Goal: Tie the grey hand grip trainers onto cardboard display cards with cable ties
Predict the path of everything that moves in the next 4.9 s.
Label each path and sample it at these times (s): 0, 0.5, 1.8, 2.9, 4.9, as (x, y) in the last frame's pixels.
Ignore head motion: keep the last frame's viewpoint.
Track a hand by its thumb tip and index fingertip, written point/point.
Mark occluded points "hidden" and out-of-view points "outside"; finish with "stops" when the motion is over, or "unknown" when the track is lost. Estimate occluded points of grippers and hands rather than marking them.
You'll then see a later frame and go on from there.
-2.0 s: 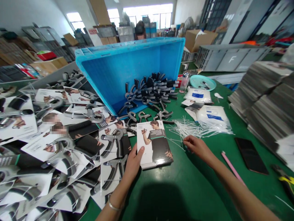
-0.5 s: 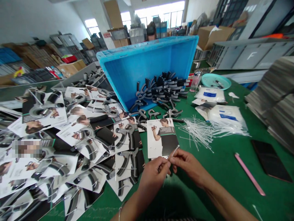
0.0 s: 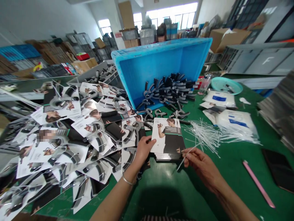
printed cardboard display card: (167, 136) (153, 145) (152, 147) (155, 152) (158, 147)
white cable tie: (186, 157) (168, 133) (162, 140) (160, 141) (159, 142)
left hand: (155, 140)/(154, 137) (144, 148)/(144, 143) (150, 145)/(151, 145) (152, 156)/(158, 154) (154, 152)/(152, 147)
right hand: (188, 155)/(186, 153) (166, 133)/(165, 132) (158, 140)/(155, 141) (160, 142)/(159, 141) (194, 142)/(193, 141)

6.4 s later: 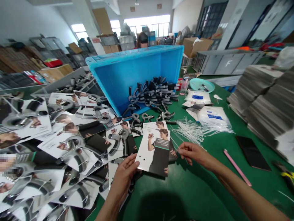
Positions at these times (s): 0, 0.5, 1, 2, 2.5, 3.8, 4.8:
printed cardboard display card: (154, 152) (158, 159) (161, 169) (170, 203) (168, 203) (162, 175) (157, 147)
grey hand grip trainer: (164, 120) (164, 120) (164, 120) (164, 120) (164, 120) (164, 120) (154, 136)
white cable tie: (155, 145) (154, 159) (161, 169) hidden hidden hidden hidden
white cable tie: (175, 143) (190, 124) (162, 151) (163, 161) (158, 165) (144, 181) hidden
left hand: (140, 161)/(139, 154) (135, 155)/(137, 152) (145, 154)/(147, 155) (152, 185)/(150, 185) (153, 182)/(155, 177) (135, 165)/(137, 156) (140, 141)/(137, 128)
right hand: (179, 151)/(179, 153) (192, 126)/(192, 125) (157, 151)/(156, 151) (159, 167)/(159, 169) (155, 170)/(155, 170) (166, 147)/(161, 148) (162, 133)/(161, 138)

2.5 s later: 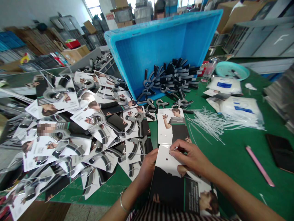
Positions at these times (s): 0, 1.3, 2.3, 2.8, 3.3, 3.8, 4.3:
printed cardboard display card: (183, 183) (178, 158) (175, 132) stops
grey hand grip trainer: (181, 107) (181, 107) (173, 121) (174, 129) (173, 127) (174, 131) (175, 131)
white cable tie: (175, 149) (160, 160) hidden hidden hidden hidden hidden
left hand: (169, 162)/(171, 158) (153, 145)/(154, 138) (157, 124)/(155, 112) (166, 128)/(170, 126) (168, 119)/(171, 115) (171, 121)/(176, 119) (174, 125)/(177, 124)
right hand: (171, 152)/(172, 153) (186, 133)/(181, 133) (183, 119)/(180, 124) (184, 130)/(183, 131) (179, 127)/(175, 120) (180, 136)/(177, 133) (176, 131)/(174, 131)

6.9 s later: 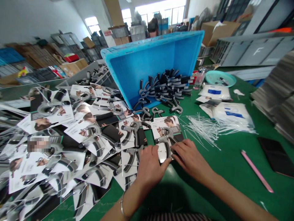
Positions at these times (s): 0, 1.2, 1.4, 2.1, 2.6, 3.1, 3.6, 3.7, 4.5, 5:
white cable tie: hidden (164, 152) (164, 154) (168, 151) (167, 154) stops
left hand: (168, 159)/(159, 149) (160, 154)/(162, 152) (163, 154)/(165, 152) (166, 153)/(168, 154) (167, 156)/(168, 156) (168, 156)/(171, 157) (170, 156)/(171, 158) (170, 157)/(171, 158) (169, 155)/(172, 158) (167, 153)/(169, 159)
right hand: (174, 153)/(171, 150) (170, 154)/(171, 156) (169, 156)/(167, 157) (172, 153)/(172, 155) (171, 155)/(171, 156) (171, 155)/(172, 156) (174, 154)/(174, 155) (174, 155)/(174, 156) (174, 155)/(173, 155) (172, 155)/(171, 155)

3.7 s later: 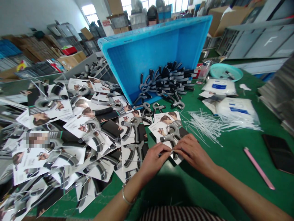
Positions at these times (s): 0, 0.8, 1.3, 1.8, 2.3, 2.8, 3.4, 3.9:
printed cardboard display card: (170, 142) (171, 143) (171, 143) (171, 142) (170, 141) (171, 142) (157, 145) hidden
grey hand grip trainer: (173, 136) (174, 137) (173, 137) (173, 137) (172, 136) (173, 137) (156, 142) hidden
left hand: (171, 153)/(172, 154) (171, 151)/(173, 154) (169, 149)/(170, 155) (163, 148)/(163, 155) (170, 155)/(170, 152) (172, 153)/(170, 143) (142, 147)/(148, 141) unknown
right hand: (176, 151)/(175, 152) (176, 151)/(174, 151) (174, 151)/(172, 151) (178, 153)/(174, 153) (173, 155)/(168, 152) (181, 153)/(178, 152) (198, 136)/(196, 135) (191, 136)/(191, 138)

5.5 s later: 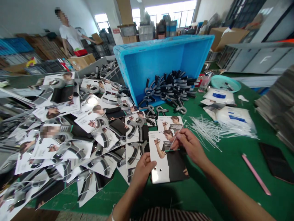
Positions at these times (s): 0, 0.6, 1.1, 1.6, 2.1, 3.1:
printed cardboard display card: (168, 156) (165, 154) (159, 149) (165, 149) stops
white cable tie: (176, 136) (170, 138) (172, 133) (177, 132) (179, 135) (177, 142)
left hand: (157, 160)/(156, 155) (151, 152)/(159, 151) (149, 142)/(153, 142) unknown
right hand: (179, 134)/(178, 136) (170, 138)/(169, 139) (169, 136)/(170, 137) (175, 133)/(175, 134) (177, 136)/(176, 136) (173, 142)/(170, 140)

